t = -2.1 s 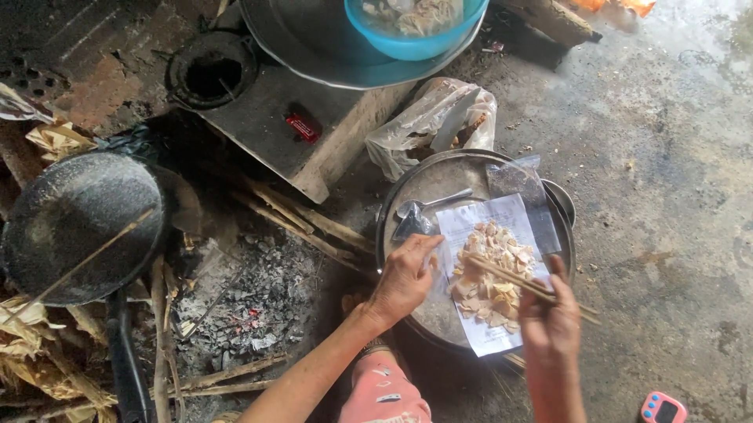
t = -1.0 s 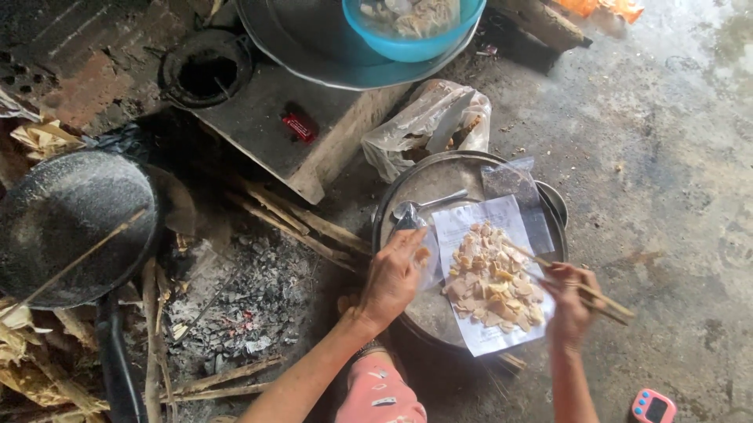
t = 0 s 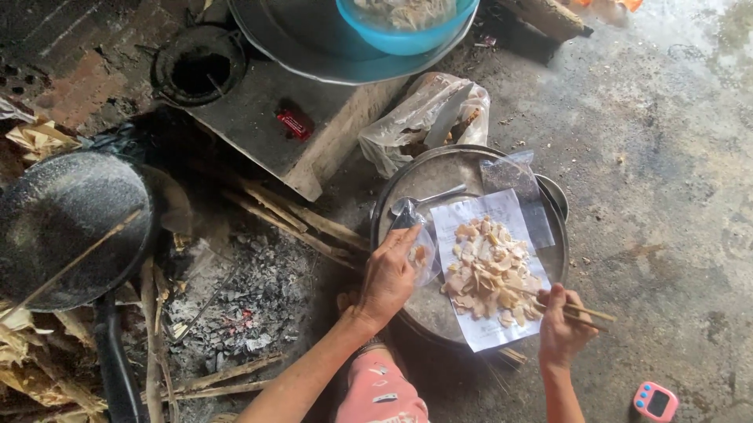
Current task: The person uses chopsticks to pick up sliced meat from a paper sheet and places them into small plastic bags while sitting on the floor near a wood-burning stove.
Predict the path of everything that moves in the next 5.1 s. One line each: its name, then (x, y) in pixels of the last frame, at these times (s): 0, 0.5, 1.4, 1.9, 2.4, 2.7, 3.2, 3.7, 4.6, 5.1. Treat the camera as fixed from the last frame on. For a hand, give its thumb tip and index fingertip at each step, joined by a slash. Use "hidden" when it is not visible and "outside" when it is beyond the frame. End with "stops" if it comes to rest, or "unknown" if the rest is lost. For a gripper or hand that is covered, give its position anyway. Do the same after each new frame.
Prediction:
pair of wooden chopsticks: (553, 305) (549, 287) (542, 299) (551, 300) (530, 290) (530, 302) (486, 296) (479, 290) (548, 279) (572, 315)
pale sliced meat pieces: (491, 273) (490, 271) (492, 270) (494, 270) (484, 265) (481, 265) (479, 259) (486, 258) (493, 272) (493, 275)
left hand: (402, 264)/(419, 226) (402, 263)/(418, 225) (408, 263)/(424, 226) (419, 268)/(438, 230) (423, 267)/(441, 230) (431, 264)/(444, 228) (416, 266)/(429, 231) (415, 270)/(433, 234) (403, 266)/(421, 226) (404, 265)/(419, 228)
right hand: (554, 285)/(546, 287) (561, 273)/(558, 264) (550, 297)/(559, 283) (565, 293)/(569, 281) (545, 284)/(554, 264) (532, 286)/(534, 264) (469, 278)/(473, 252) (453, 270)/(449, 253) (548, 255)/(546, 246) (572, 297)/(576, 281)

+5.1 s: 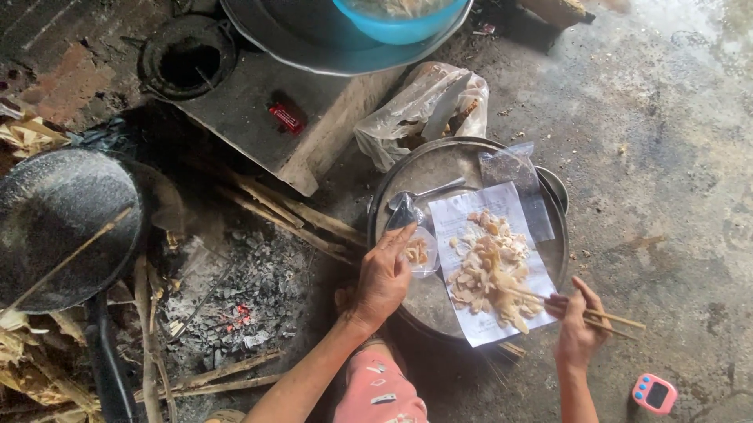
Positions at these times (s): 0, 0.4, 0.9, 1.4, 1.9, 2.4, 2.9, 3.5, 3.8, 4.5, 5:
pair of wooden chopsticks: (571, 310) (560, 294) (553, 296) (575, 301) (581, 311) (577, 308) (554, 304) (554, 286) (544, 284) (568, 297) (527, 291)
left hand: (401, 261)/(416, 224) (401, 262)/(415, 223) (404, 262)/(416, 223) (405, 264)/(419, 225) (405, 264)/(420, 224) (409, 265)/(422, 225) (408, 264)/(423, 226) (414, 268)/(430, 228) stops
right hand: (571, 293)/(575, 276) (571, 276)/(571, 259) (564, 288)/(574, 273) (597, 291)/(601, 282) (600, 309)/(597, 299) (592, 294)/(599, 281) (557, 288)/(567, 273) (562, 279)/(576, 260) (550, 275)/(562, 259) (579, 285)/(588, 272) (542, 277)/(547, 252)

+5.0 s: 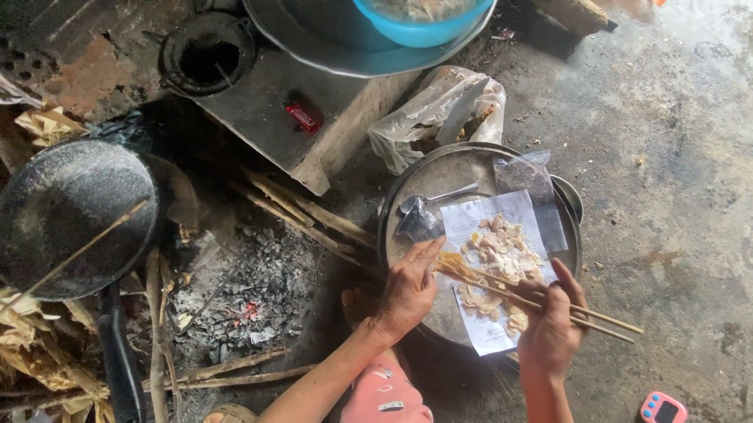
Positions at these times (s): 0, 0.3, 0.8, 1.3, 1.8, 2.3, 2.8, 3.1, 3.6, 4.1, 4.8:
pair of wooden chopsticks: (537, 300) (491, 293) (617, 321) (568, 297) (546, 313) (570, 316) (552, 308) (503, 297) (465, 296) (560, 299) (471, 288)
small clear plastic bag: (439, 266) (443, 269) (421, 258) (427, 257) (430, 258) (430, 259) (431, 265) (430, 266) (421, 263) (416, 254) (421, 262)
left hand: (426, 276)/(443, 236) (429, 279)/(448, 239) (403, 271)/(417, 230) (410, 267)/(423, 229) (413, 270)/(426, 230) (414, 271)/(428, 231) (414, 273)/(431, 247) (415, 273)/(430, 240) (403, 276)/(418, 240) (394, 270)/(406, 233) (407, 274)/(417, 238)
right hand: (552, 286)/(558, 261) (470, 276)/(463, 252) (594, 291)/(594, 273) (564, 278)/(571, 261) (553, 296)/(558, 278) (576, 307)/(591, 287) (568, 299)/(577, 283) (512, 288)/(520, 267) (455, 279)/(455, 257) (549, 254)/(541, 250) (454, 274)/(454, 267)

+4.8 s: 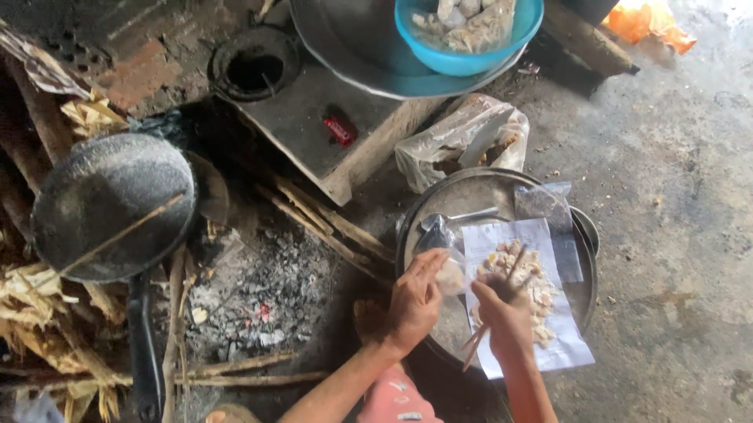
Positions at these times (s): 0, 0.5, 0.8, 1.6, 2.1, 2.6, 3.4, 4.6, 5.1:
pair of wooden chopsticks: (494, 305) (491, 320) (485, 318) (564, 327) (579, 319) (561, 317) (583, 335) (544, 342) (585, 351)
small clear plastic bag: (449, 275) (450, 279) (453, 279) (455, 285) (457, 286) (469, 289) (476, 290) stops
left hand: (434, 286)/(448, 251) (447, 275)/(428, 254) (442, 272)/(440, 273) (437, 272)/(437, 271) (441, 274)/(442, 272) (450, 278)/(465, 267) (456, 285)/(473, 270) (456, 294)/(481, 270) (454, 293)/(480, 266)
right hand: (477, 290)/(478, 284) (467, 303)/(466, 301) (465, 300)/(463, 295) (561, 320)/(553, 314) (590, 309)/(584, 297) (571, 313)/(563, 307) (613, 332)/(597, 331) (546, 334)/(533, 325) (599, 338)/(599, 336)

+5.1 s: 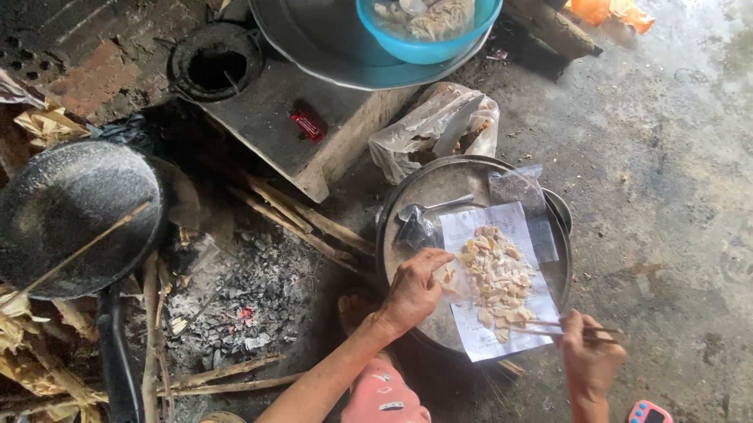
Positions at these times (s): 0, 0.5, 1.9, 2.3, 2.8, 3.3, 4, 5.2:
pair of wooden chopsticks: (560, 330) (558, 304) (554, 327) (531, 313) (525, 324) (532, 268) (541, 309) (544, 315)
right hand: (572, 316)/(572, 315) (579, 301)/(568, 293) (585, 329)/(570, 326) (566, 313)/(554, 312) (539, 313)/(520, 314) (557, 253)/(539, 259) (557, 305)/(542, 300) (569, 302)/(546, 308)

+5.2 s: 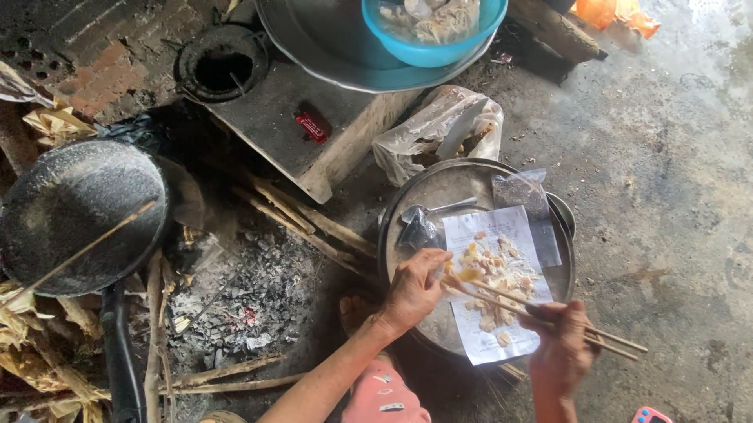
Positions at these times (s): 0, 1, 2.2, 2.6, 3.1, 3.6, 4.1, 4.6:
pair of wooden chopsticks: (547, 317) (655, 371) (550, 328) (538, 320) (559, 323) (515, 313) (616, 361) (652, 328)
small clear plastic bag: (449, 278) (440, 274) (443, 274) (444, 275) (443, 276) (441, 278) (441, 277) (431, 272)
left hand: (432, 284)/(452, 254) (418, 281)/(440, 252) (422, 281)/(442, 252) (423, 281)/(444, 254) (425, 282)/(445, 252) (432, 285)/(445, 253) (428, 280)/(446, 252) (408, 280)/(429, 250)
right hand: (572, 305)/(549, 311) (696, 364)/(657, 355) (566, 319)/(567, 308) (551, 314)/(560, 301) (579, 321)/(586, 314) (532, 309)/(535, 291) (606, 314)/(598, 306) (654, 308)/(640, 313)

